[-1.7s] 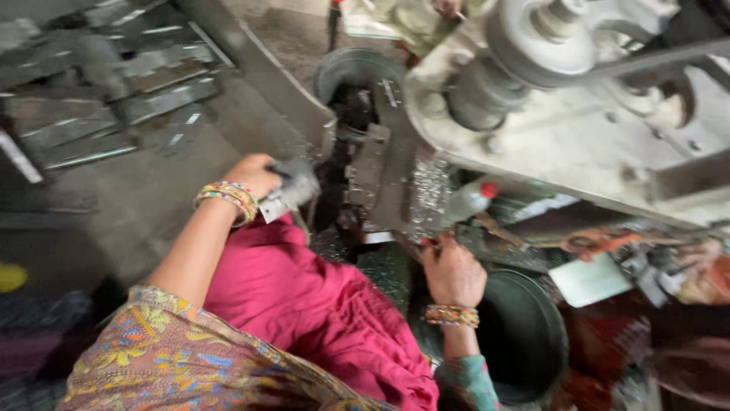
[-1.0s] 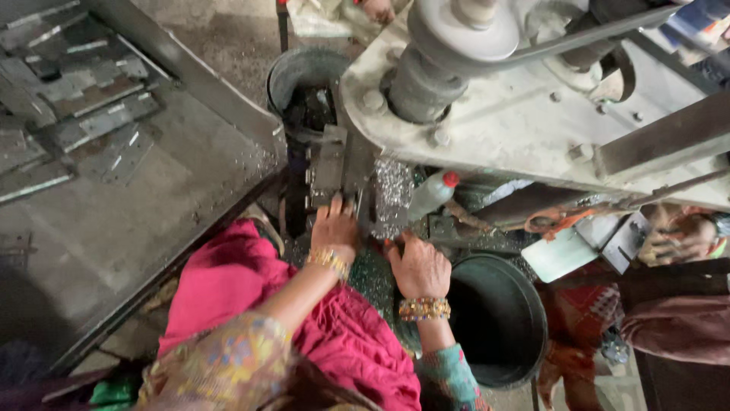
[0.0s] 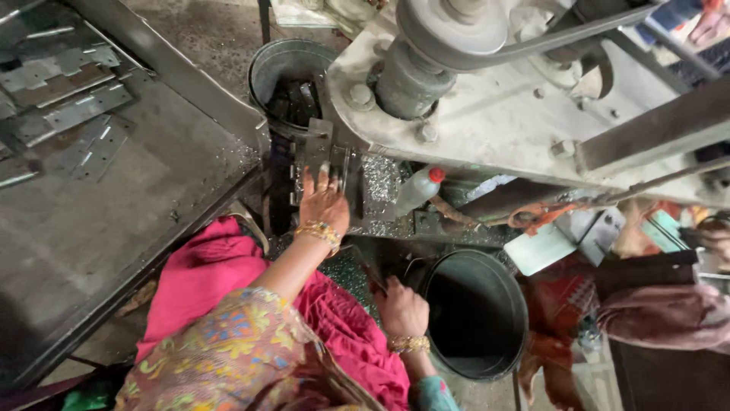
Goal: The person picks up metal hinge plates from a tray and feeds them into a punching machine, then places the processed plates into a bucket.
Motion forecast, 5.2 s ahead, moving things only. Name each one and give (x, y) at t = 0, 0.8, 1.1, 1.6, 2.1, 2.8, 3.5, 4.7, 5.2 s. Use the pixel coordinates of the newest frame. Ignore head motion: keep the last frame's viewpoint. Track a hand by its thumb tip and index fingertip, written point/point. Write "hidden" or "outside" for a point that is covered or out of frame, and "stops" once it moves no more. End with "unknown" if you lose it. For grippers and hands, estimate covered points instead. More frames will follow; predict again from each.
metal machine lever handle: (375, 282) (379, 274) (378, 286) (377, 282) (375, 283) (390, 265) (382, 252) (377, 265) (378, 262)
small steel hinge: (357, 192) (357, 192) (357, 192) (357, 192) (357, 192) (381, 191) (352, 196) (347, 164) (348, 156)
left hand: (341, 198)/(339, 180) (346, 214)/(338, 210) (343, 214)/(338, 209) (346, 191)/(346, 173) (339, 184)/(343, 167) (392, 206)/(392, 200) (355, 214)/(346, 207) (351, 196)/(346, 189) (345, 184)/(340, 182)
right hand: (376, 293)/(390, 289) (379, 284)/(393, 285) (375, 290)/(386, 289) (378, 293)/(388, 290) (373, 293)/(388, 286) (405, 232)/(411, 233) (391, 241)/(399, 241) (381, 268)/(396, 272) (383, 278)/(396, 277)

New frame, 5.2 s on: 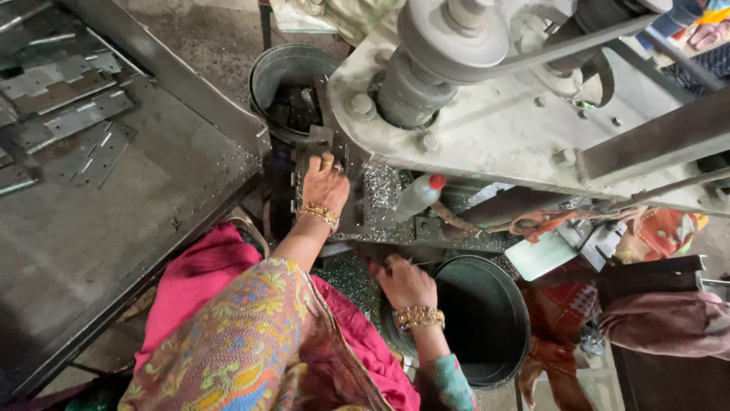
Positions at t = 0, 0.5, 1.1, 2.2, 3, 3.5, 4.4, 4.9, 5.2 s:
metal machine lever handle: (372, 263) (368, 255) (376, 258) (376, 258) (374, 286) (376, 278) (370, 291) (370, 293) (374, 258)
small steel hinge: (105, 146) (105, 146) (120, 144) (319, 196) (339, 188) (339, 173) (338, 175) (337, 159) hidden
small steel hinge: (86, 167) (86, 167) (101, 157) (313, 204) (353, 199) stops
left hand: (338, 184)/(333, 183) (338, 188)/(336, 172) (128, 157)/(117, 150) (314, 220)/(327, 202) (343, 225)/(340, 204) (343, 209)/(336, 192) (344, 197)/(341, 184) (338, 179)/(337, 166) (335, 214)/(336, 193)
right hand: (377, 279)/(390, 277) (384, 247)/(395, 236) (418, 242)/(428, 240) (392, 241)/(402, 243) (373, 299)/(385, 301) (374, 290)/(387, 292) (374, 301)/(388, 304) (372, 302)/(383, 307) (386, 241)/(397, 240)

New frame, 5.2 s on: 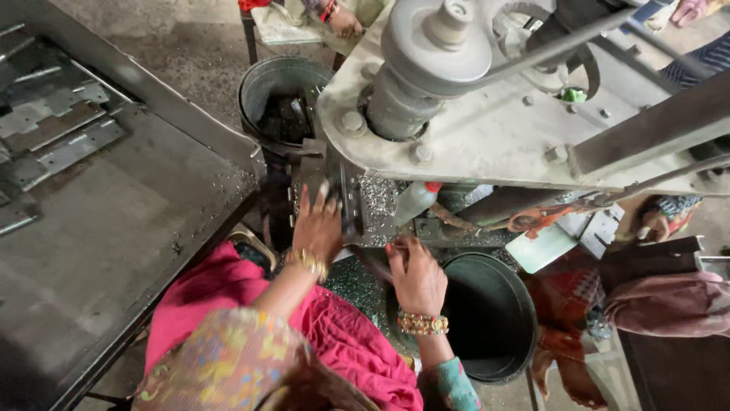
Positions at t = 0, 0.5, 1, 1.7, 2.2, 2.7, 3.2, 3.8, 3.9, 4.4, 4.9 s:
metal machine lever handle: (376, 266) (376, 266) (376, 266) (376, 291) (377, 282) (376, 285) (374, 292) (381, 280) (377, 262) (377, 265) (384, 267)
small steel hinge: (352, 210) (363, 195) (340, 202) (336, 197) (337, 186) (335, 184) (336, 190) (341, 171) (340, 164) (339, 176) hidden
left hand: (338, 222)/(337, 201) (373, 210)/(370, 206) (349, 227)/(344, 226) (341, 227)/(337, 223) (347, 219)/(339, 216) (346, 220)/(338, 214) (345, 223)/(338, 220) (346, 196)/(339, 192) (343, 189)/(337, 184) (350, 205)/(347, 199) (102, 204)/(96, 207)
right hand: (391, 247)/(402, 245) (407, 235)/(413, 237) (392, 242)/(403, 249) (378, 293)/(393, 307) (382, 286)/(398, 299) (378, 292)/(396, 306) (379, 295)/(393, 313) (386, 287)/(404, 299) (388, 268)/(405, 283) (396, 264)/(410, 262) (422, 250)/(432, 247)

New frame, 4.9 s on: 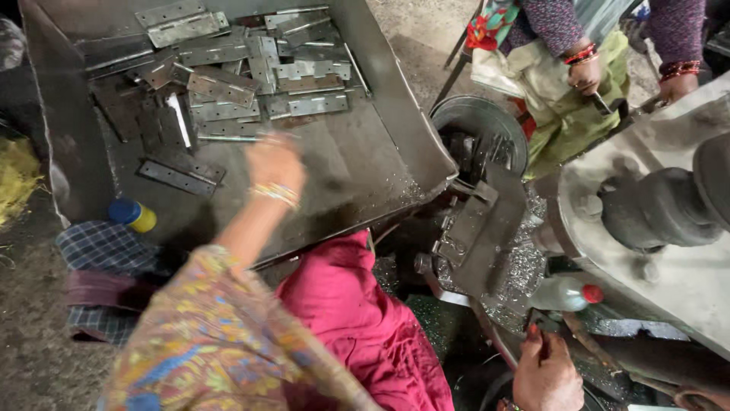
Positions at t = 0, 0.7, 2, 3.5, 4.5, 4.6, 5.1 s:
metal machine lever handle: (497, 338) (497, 338) (497, 338) (522, 317) (492, 328) (493, 328) (483, 336)
small steel hinge: hidden (305, 176) (461, 260) (501, 243) (473, 242) (480, 238) (475, 234)
small steel hinge: hidden (301, 179) (516, 269) stops
left hand: (288, 150)/(282, 149) (295, 191)/(290, 168) (455, 285)/(460, 264) (487, 295)/(488, 278) (469, 274)/(461, 265) (469, 273)/(462, 259) (469, 266)/(458, 255)
right hand: (532, 332)/(541, 334) (520, 318)/(530, 324) (510, 316)/(519, 322) (521, 318)/(533, 318) (484, 337)/(501, 337) (483, 338)/(501, 337) (477, 348)/(492, 343)

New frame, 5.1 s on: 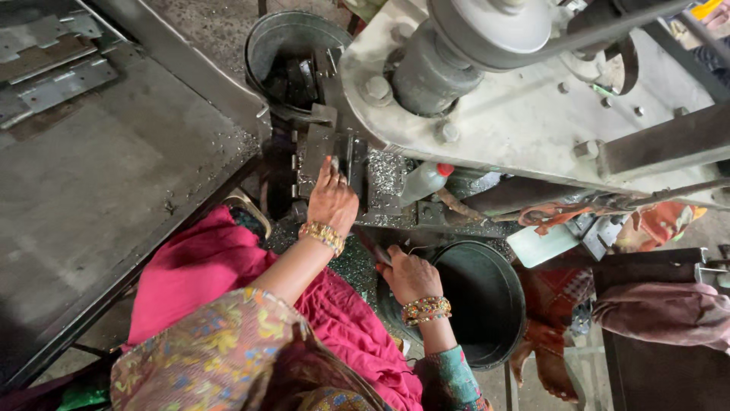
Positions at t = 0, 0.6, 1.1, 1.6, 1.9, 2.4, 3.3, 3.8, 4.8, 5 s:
metal machine lever handle: (380, 253) (379, 278) (376, 256) (379, 253) (373, 280) (380, 246) (380, 246) (380, 246) (370, 275) (373, 265)
small steel hinge: (343, 159) (342, 163) (342, 156) (343, 146) (342, 141) hidden hidden hidden hidden hidden
small steel hinge: (359, 171) (359, 171) (359, 171) (359, 171) (359, 171) (358, 193) (374, 215) (347, 195) (342, 176) (345, 180)
left hand: (349, 193)/(337, 186) (348, 199)/(338, 188) (346, 194)/(335, 187) (342, 171)/(335, 166) (344, 162)/(342, 151) (336, 221)/(341, 209) (341, 224)/(357, 208) (353, 226)/(356, 208) (336, 210)/(332, 208) (339, 209)/(334, 204)
right hand: (379, 267)/(393, 255) (375, 283)/(386, 275) (380, 268)/(394, 268) (381, 271)/(396, 272) (365, 291)/(379, 296) (396, 222)/(406, 221) (401, 223)/(407, 220) (397, 224)/(404, 222) (373, 276)/(384, 289) (373, 274)/(386, 282)

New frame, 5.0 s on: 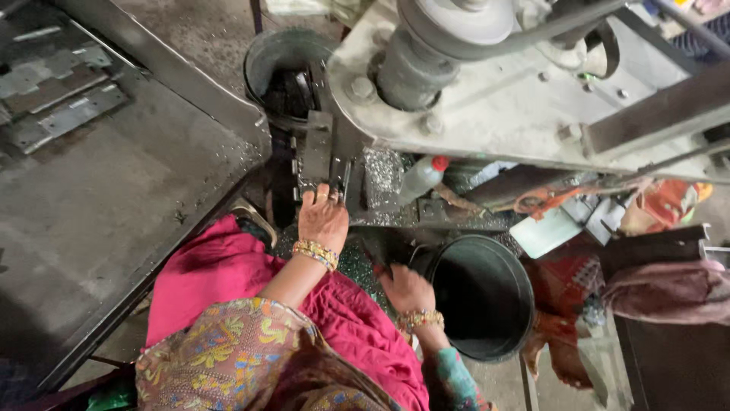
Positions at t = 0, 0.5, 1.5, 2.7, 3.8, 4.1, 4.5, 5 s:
small steel hinge: (341, 180) (338, 167) (339, 153) hidden hidden hidden hidden hidden
small steel hinge: hidden hidden hidden hidden (165, 187) (177, 181) (232, 176) (344, 196)
left hand: (340, 211)/(335, 207) (346, 207)/(338, 207) (343, 185)/(338, 182) (326, 185)/(326, 167) (183, 213)/(149, 190) (183, 206)/(162, 193) (221, 193)/(207, 171) (349, 225)/(343, 210)
right hand: (379, 271)/(392, 278) (384, 258)/(398, 262) (380, 262)/(397, 264) (405, 225)/(416, 223) (416, 227)/(427, 231) (410, 231)/(421, 230) (401, 229)/(413, 230) (384, 236)/(401, 237)

